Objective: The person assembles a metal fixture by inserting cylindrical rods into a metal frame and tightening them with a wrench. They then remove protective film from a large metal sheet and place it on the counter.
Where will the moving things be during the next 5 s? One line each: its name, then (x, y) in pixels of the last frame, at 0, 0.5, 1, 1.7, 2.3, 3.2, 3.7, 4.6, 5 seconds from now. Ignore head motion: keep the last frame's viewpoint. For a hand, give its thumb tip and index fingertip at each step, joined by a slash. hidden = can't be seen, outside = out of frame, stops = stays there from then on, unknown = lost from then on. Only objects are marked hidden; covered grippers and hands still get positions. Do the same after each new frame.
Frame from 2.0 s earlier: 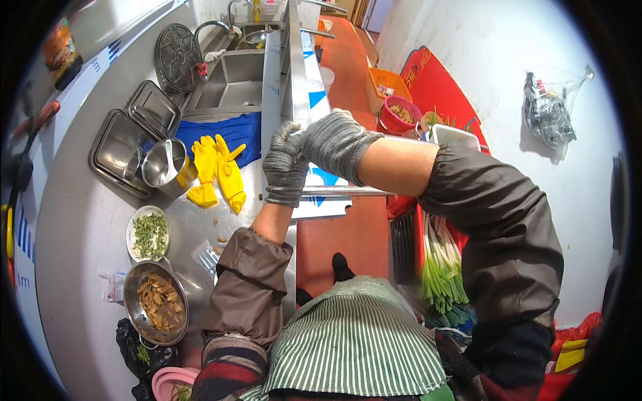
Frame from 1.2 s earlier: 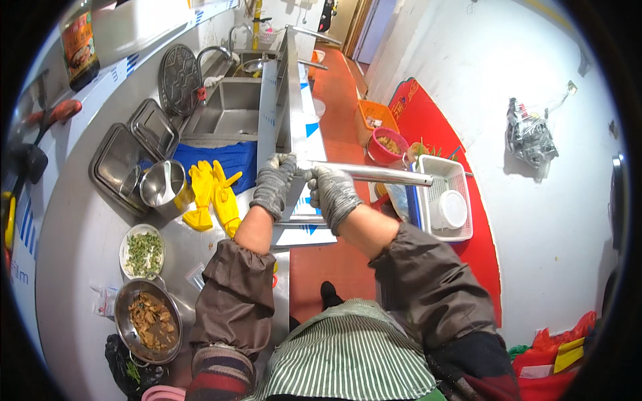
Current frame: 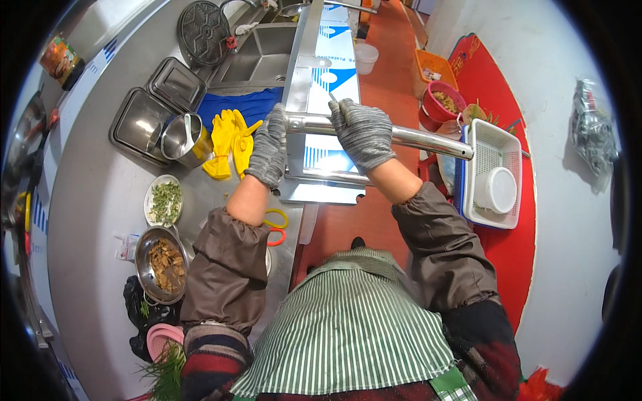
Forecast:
stainless steel shelf rack with tube legs and protective film: (321, 80) (333, 87) (351, 77) (334, 76) (318, 77) (350, 59) (354, 42) (340, 68) (341, 68)
small metal hex wrench: (333, 98) (315, 112) (313, 127) (293, 159) (292, 134) hidden hidden hidden hidden
left hand: (283, 113)/(280, 105) (268, 133)/(260, 115) (263, 129)/(255, 125) (293, 165)/(301, 166) (289, 146)/(282, 140) (280, 153)/(280, 141) (248, 140)/(265, 165) (289, 153)/(277, 154) (295, 131)/(284, 156)
right hand: (333, 107)/(345, 117) (323, 127)/(332, 126) (325, 142)/(320, 122) (326, 179)/(308, 159) (318, 138)/(326, 120) (275, 131)/(275, 127) (286, 135)/(281, 130) (292, 136)/(286, 124) (290, 131)/(281, 124)

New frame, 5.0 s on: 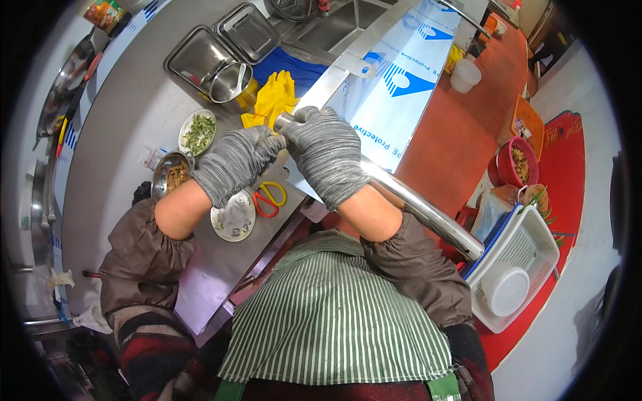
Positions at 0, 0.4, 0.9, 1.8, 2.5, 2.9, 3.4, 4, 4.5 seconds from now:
left hand: (287, 141)/(272, 159) (268, 122)/(279, 156) (268, 127)/(268, 152) (270, 145)/(267, 142) (277, 135)/(281, 157) (289, 134)/(275, 134) (269, 175)/(262, 179) (298, 207)/(293, 196) (293, 199)/(298, 190)
right hand: (291, 135)/(287, 124) (294, 138)/(289, 125) (291, 141)/(291, 131) (299, 137)/(295, 123) (296, 141)/(294, 126) (295, 144)/(298, 130) (288, 174)/(283, 156) (313, 208)/(306, 195) (298, 207)/(294, 171)

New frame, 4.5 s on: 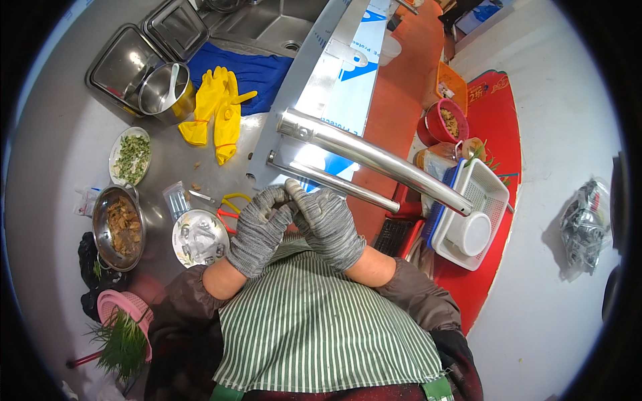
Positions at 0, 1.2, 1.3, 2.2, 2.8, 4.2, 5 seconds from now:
stainless steel shelf rack with tube legs and protective film: (336, 75) (329, 72) (332, 74) (336, 68) (343, 50) (343, 54) (349, 62)
left hand: (291, 207)/(291, 196) (306, 132)/(309, 124) (309, 132)/(309, 126) (305, 134)/(305, 133) (310, 139)/(309, 130) (318, 155)/(321, 137) (329, 145)/(327, 127)
right hand: (297, 214)/(290, 175) (323, 172)/(326, 160) (324, 182)/(328, 163) (317, 182)/(323, 156) (306, 156)/(312, 164) (331, 173)/(338, 159) (326, 173)/(335, 161)

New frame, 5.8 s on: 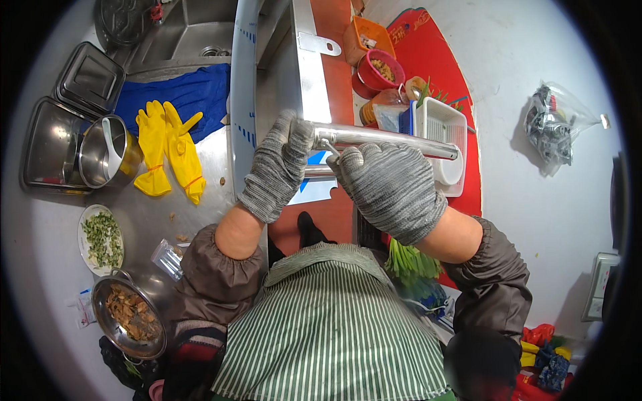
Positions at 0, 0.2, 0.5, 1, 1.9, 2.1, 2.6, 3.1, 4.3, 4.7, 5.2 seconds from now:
stainless steel shelf rack with tube legs and protective film: (286, 60) (284, 60) (282, 62) (283, 62) (283, 67) (285, 68) (285, 78) (310, 18) (308, 23) (313, 24) (316, 17)
left hand: (319, 149)/(294, 111) (312, 138)/(291, 117) (309, 128)/(295, 121) (311, 128)/(294, 118) (315, 125)/(299, 122) (313, 124)/(301, 124) (298, 123)/(294, 122) (288, 129)/(283, 109) (309, 157)/(320, 140) (309, 161)/(319, 143) (326, 133)/(324, 117)
right hand: (343, 172)/(353, 168) (345, 173)/(352, 167) (351, 179)/(356, 166) (350, 179)/(355, 169) (347, 172)/(341, 161) (342, 172)/(333, 159) (320, 146)/(325, 161) (323, 146)/(319, 165) (315, 165)/(329, 175) (303, 164)/(309, 177) (329, 150)/(322, 132)

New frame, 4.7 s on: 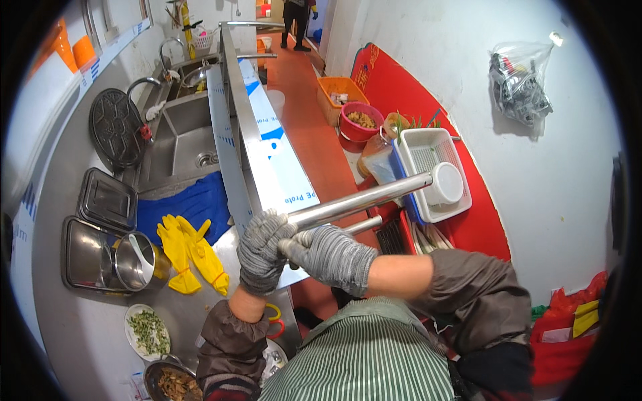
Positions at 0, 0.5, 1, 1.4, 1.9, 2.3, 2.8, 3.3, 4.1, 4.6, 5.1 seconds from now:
stainless steel shelf rack with tube legs and protective film: (256, 135) (254, 130) (243, 137) (244, 143) (242, 176) (242, 176) (241, 175) (246, 168) (242, 157) (248, 159) (269, 158)
left hand: (293, 243)/(293, 228) (293, 220)/(293, 205) (302, 240)/(303, 224) (292, 244)/(294, 225) (299, 242)/(291, 209) (299, 242)/(292, 211) (296, 237)/(285, 209) (278, 218)/(278, 217) (274, 217)/(282, 219) (269, 216)/(279, 218) (258, 215)/(269, 218)
right hand: (284, 249)/(296, 255) (300, 232)/(289, 221) (301, 238)/(298, 231) (303, 256)/(302, 244) (312, 245)/(314, 238) (314, 248)/(314, 239) (316, 250)/(311, 238) (319, 248)/(321, 240) (306, 243)/(308, 240) (295, 251)/(296, 240) (294, 264)/(294, 258)

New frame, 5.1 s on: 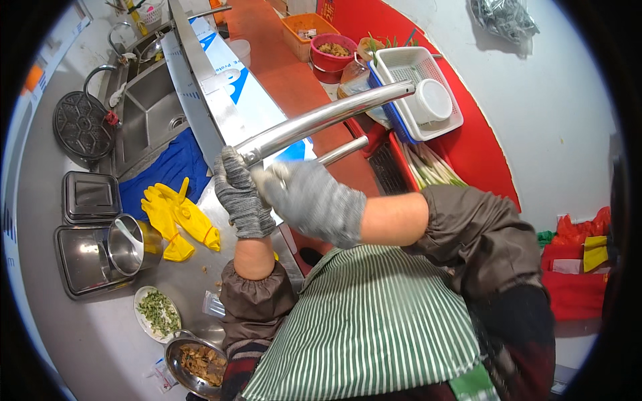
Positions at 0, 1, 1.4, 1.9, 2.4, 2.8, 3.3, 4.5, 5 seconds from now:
stainless steel shelf rack with tube legs and protective film: (223, 90) (257, 46) (251, 61) (230, 63) (220, 70) (235, 54) (217, 73) (205, 86) (198, 87)
left hand: (223, 152)/(238, 154) (167, 201)/(169, 179) (152, 258)/(157, 228) (138, 274)/(142, 250) (142, 289)/(149, 278) (220, 241)/(225, 228) (202, 224)/(222, 219) (180, 244)/(200, 246) (185, 237)/(210, 238)
right hand: (269, 196)/(269, 189) (413, 89)/(392, 98) (407, 97)/(374, 101) (379, 155)/(350, 140) (378, 159)/(350, 157) (393, 160)/(357, 138) (348, 99)/(334, 101) (292, 127)/(288, 131) (275, 148)/(282, 158)

